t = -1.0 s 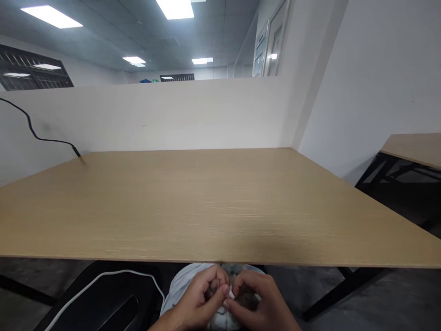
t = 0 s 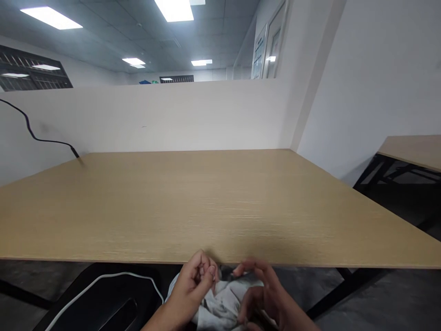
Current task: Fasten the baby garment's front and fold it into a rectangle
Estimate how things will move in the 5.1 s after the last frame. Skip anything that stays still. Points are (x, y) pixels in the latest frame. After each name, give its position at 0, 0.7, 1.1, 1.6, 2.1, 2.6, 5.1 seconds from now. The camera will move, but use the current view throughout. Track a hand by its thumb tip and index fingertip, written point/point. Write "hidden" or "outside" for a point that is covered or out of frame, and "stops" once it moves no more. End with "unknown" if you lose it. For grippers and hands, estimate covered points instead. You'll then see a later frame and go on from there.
white patterned baby shirt: (222, 305) (221, 313) (222, 314) (218, 305) (222, 307) (224, 309) (237, 218)
left hand: (216, 268)/(206, 280) (229, 299)/(219, 301) (230, 286)/(226, 294) (222, 275)/(216, 273) (222, 307)/(220, 298) (228, 292)/(224, 293) (207, 174)/(194, 185)
right hand: (243, 328)/(237, 272) (232, 307)/(230, 303) (233, 294)/(234, 301) (239, 301)/(235, 302) (224, 316)/(228, 315) (230, 296)/(229, 295) unknown

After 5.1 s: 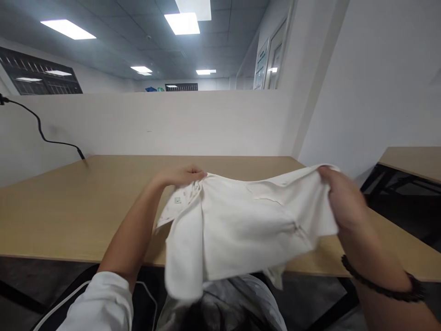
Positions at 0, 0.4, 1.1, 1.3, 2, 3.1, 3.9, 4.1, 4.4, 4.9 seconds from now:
white patterned baby shirt: (238, 223) (229, 212) (220, 200) (220, 193) (217, 214) stops

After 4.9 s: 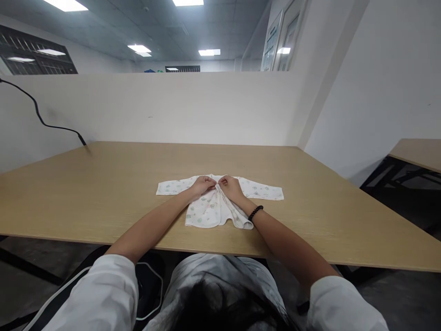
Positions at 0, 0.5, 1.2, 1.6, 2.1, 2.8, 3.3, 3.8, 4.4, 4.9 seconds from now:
left hand: (217, 185)/(215, 185) (221, 187)/(217, 184) (219, 195)/(220, 191) (219, 195)/(218, 194) (221, 191)/(216, 195) (221, 189)/(217, 195) (218, 189)/(216, 191) (216, 196)/(216, 192) (215, 191)/(218, 184) (220, 201)/(219, 200)
right hand: (221, 184)/(219, 185) (220, 186)/(218, 184) (227, 189)/(223, 186) (226, 196)/(227, 196) (224, 188)/(226, 192) (219, 192)/(220, 192) (221, 191)/(220, 191) (231, 211)/(223, 191) (215, 196)/(218, 184) (231, 202)/(232, 202)

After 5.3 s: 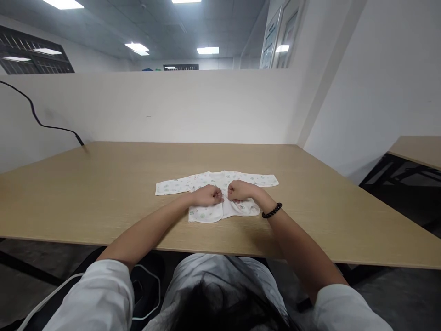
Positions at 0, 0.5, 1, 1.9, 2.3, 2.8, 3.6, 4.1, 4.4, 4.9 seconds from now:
white patterned baby shirt: (223, 196) (222, 196) (222, 194) (221, 195) (221, 194) (221, 194) (221, 194) (220, 194) (219, 175) (229, 166)
left hand: (223, 202)/(218, 203) (222, 196)/(219, 198) (225, 196)/(219, 198) (222, 195)/(219, 196) (208, 186)/(205, 177) (217, 193)/(223, 185) (217, 190)/(219, 179) (205, 173)/(200, 174) (199, 145)/(193, 151) (207, 138)/(199, 139)
right hand: (234, 200)/(236, 200) (224, 196)/(225, 198) unknown

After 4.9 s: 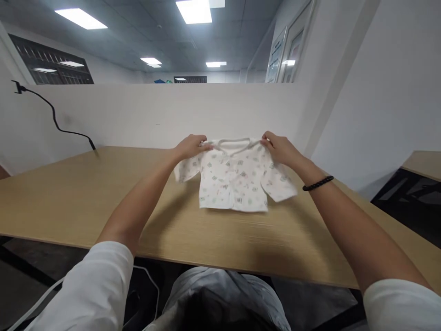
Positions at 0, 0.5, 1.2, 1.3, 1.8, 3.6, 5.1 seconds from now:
white patterned baby shirt: (234, 176) (230, 199) (226, 210) stops
left hand: (213, 147)/(205, 148) (199, 207)/(193, 204) (198, 229)/(196, 208) (203, 223)/(195, 208) (226, 195)/(229, 189) (169, 206)/(165, 201) (163, 202)/(158, 210)
right hand: (262, 139)/(263, 145) (254, 213)/(258, 212) (261, 236)/(250, 227) (260, 236)/(250, 224) (211, 260)/(201, 224) (285, 210)/(292, 210) (222, 216)/(226, 204)

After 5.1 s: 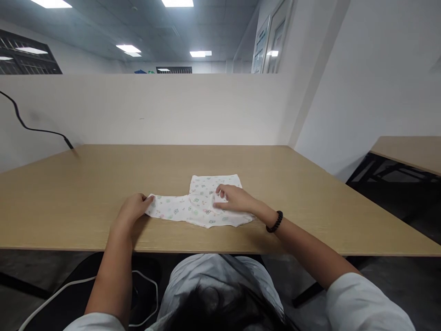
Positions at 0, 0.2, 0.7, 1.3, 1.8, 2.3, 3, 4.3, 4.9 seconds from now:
white patterned baby shirt: (216, 200) (215, 201) (215, 201) (214, 200) (215, 201) (217, 201) (217, 200) (217, 200) (218, 223)
left hand: (154, 198)/(149, 206) (153, 198)/(149, 206) (153, 192)/(150, 198) (158, 183)/(154, 177) (180, 177)/(189, 177) (202, 222)/(204, 202) (201, 226)/(199, 205) (208, 241)/(211, 208) (185, 255)/(201, 247)
right hand: (214, 206)/(217, 195) (214, 209)/(217, 207) (210, 222)/(209, 205) (187, 192)/(189, 183) (203, 184)/(204, 183) (221, 201)/(219, 190) (222, 211)/(220, 195) (221, 216)/(215, 194) (249, 255)/(233, 244)

